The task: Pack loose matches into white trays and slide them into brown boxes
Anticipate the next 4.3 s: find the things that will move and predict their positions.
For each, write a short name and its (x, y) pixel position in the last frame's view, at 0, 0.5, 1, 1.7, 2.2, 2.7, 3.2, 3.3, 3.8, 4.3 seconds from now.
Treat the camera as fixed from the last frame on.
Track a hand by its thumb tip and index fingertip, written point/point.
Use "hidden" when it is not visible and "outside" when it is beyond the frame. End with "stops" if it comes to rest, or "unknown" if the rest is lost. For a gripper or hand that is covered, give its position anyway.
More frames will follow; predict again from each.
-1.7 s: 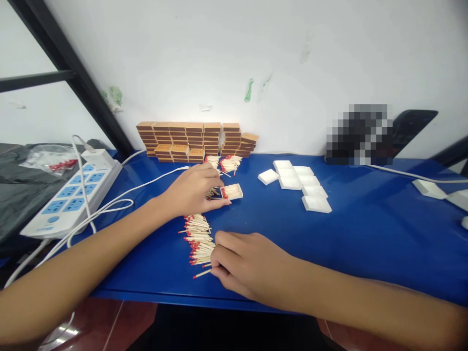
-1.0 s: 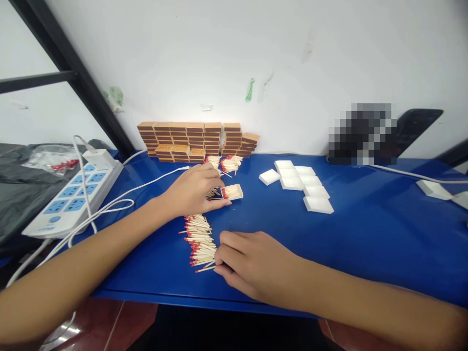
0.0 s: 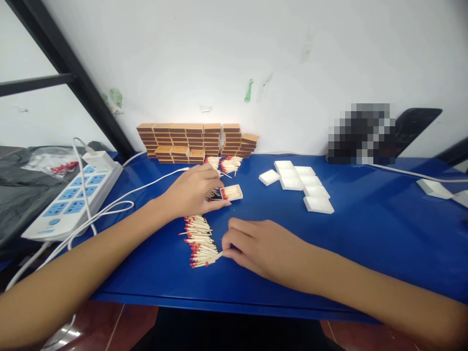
small bunch of red-tipped matches: (214, 259) (238, 196) hidden hidden hidden hidden hidden hidden hidden hidden
small bunch of red-tipped matches: hidden (205, 263) (205, 263) (201, 268) (201, 268) (209, 251) (236, 198) (235, 199) hidden hidden
left hand: (230, 203)/(223, 192) (237, 211)/(229, 196) (234, 207)/(226, 195) (233, 208)/(226, 195) (234, 207)/(226, 195) (233, 206)/(225, 194) (235, 211)/(228, 197) (235, 213)/(228, 198) (235, 213)/(228, 200) (234, 210)/(226, 197)
right hand: (226, 252)/(230, 252) (248, 193)/(249, 194) (220, 262)/(219, 257) (211, 271)/(212, 267) (211, 268)/(214, 266) (218, 245)/(224, 244) (243, 197)/(244, 197) (242, 198)/(242, 199) (240, 204)/(236, 204) (217, 264)/(216, 263)

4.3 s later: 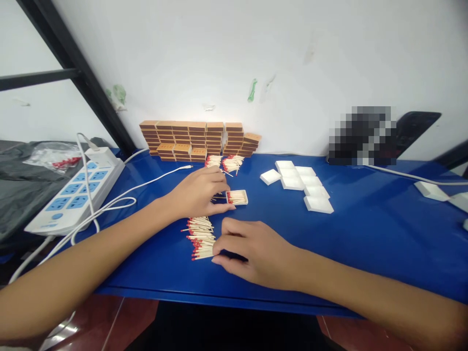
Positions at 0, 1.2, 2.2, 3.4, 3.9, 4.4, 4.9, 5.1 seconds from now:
small bunch of red-tipped matches: (203, 256) (207, 272) (239, 199) hidden hidden hidden hidden hidden
small bunch of red-tipped matches: hidden hidden hidden (205, 252) (212, 255) (212, 259) (213, 257) (229, 210)
right hand: (218, 260)/(217, 259) (210, 273)/(214, 262) (246, 197)/(246, 197) (215, 251)/(218, 249) (221, 249)/(225, 245) (218, 257)/(224, 253) (220, 253)/(227, 251) (238, 208)/(240, 211)

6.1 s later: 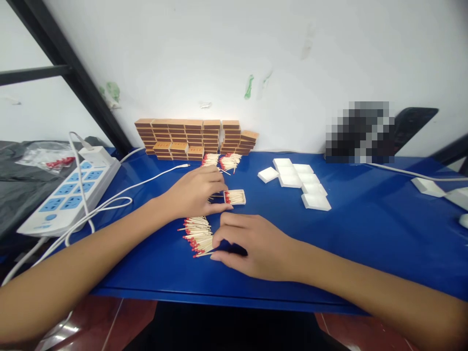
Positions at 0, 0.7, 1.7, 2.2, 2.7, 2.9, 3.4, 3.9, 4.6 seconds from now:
small bunch of red-tipped matches: (203, 253) (206, 254) (235, 197) hidden hidden hidden hidden hidden hidden
right hand: (216, 256)/(217, 251) (216, 252)/(220, 249) (242, 194)/(242, 196) (243, 193)/(244, 194) (245, 191)/(245, 192) (243, 193)/(244, 194) (222, 237)/(222, 237) (221, 246)/(219, 245) (219, 252)/(225, 252)

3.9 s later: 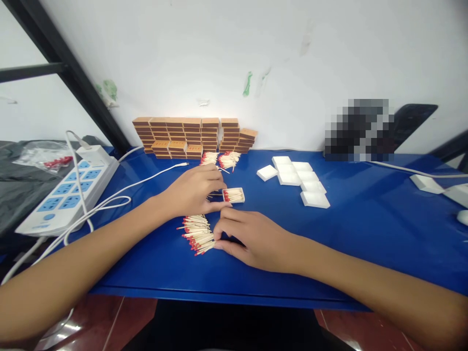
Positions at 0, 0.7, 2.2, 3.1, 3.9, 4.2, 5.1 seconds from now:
small bunch of red-tipped matches: (205, 249) (209, 254) (214, 267) (234, 192) stops
right hand: (219, 244)/(218, 243) (218, 250)/(224, 249) (223, 257)/(225, 259) (245, 188)/(244, 192) stops

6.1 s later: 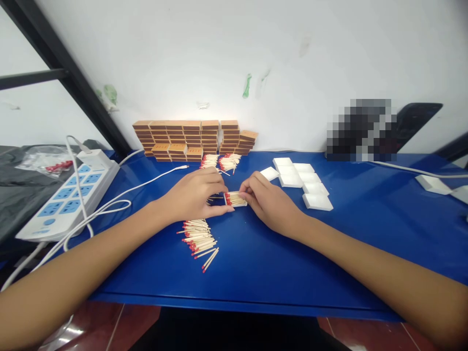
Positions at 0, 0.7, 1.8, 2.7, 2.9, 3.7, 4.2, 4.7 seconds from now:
white matchbox tray: (236, 199) (235, 197) (234, 199) (234, 199) (232, 200) (227, 187) (229, 175) (235, 179)
brown matchbox sleeve: (249, 134) (249, 134) (249, 134) (249, 134) (249, 134) (260, 127) (250, 170) (250, 176)
left hand: (234, 210)/(226, 197) (232, 208)/(225, 195) (233, 210)/(227, 196) (233, 212)/(227, 196) (232, 210)/(226, 196) (226, 196)/(219, 186) (228, 186)/(220, 174) (233, 190)/(229, 176)
right hand: (243, 193)/(243, 196) (245, 194)/(243, 197) (243, 196)/(237, 197) (258, 170)/(258, 174) (254, 159)/(260, 167) (260, 119)/(263, 130) (250, 162)/(250, 171) (251, 165)/(250, 175)

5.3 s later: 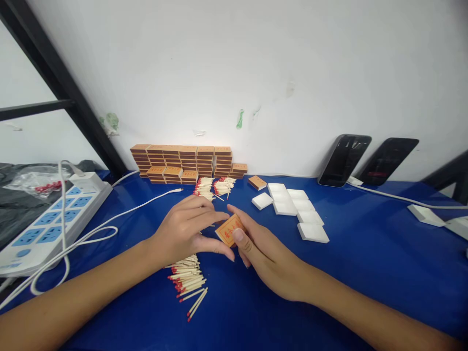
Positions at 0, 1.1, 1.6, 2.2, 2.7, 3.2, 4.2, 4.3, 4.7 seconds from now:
brown matchbox sleeve: (257, 182) (257, 182) (254, 182) (235, 166) stops
white matchbox tray: (263, 201) (263, 201) (263, 201) (263, 201) (263, 201) (254, 203) (199, 183) (197, 183) (201, 188)
left hand: (234, 261)/(230, 219) (190, 182)/(192, 177) (195, 193)/(197, 188) (197, 196)/(197, 193) (199, 199)/(198, 197) (210, 212)/(211, 204) (198, 193)/(193, 182) (198, 193)/(192, 180) (201, 200)/(196, 186)
right hand: (234, 231)/(226, 206) (270, 186)/(270, 189) (255, 186)/(259, 178) (240, 168)/(240, 163) (247, 171)/(248, 163) (253, 212)/(256, 205) (214, 220)/(217, 217) (209, 224)/(214, 219) (207, 219)/(210, 223)

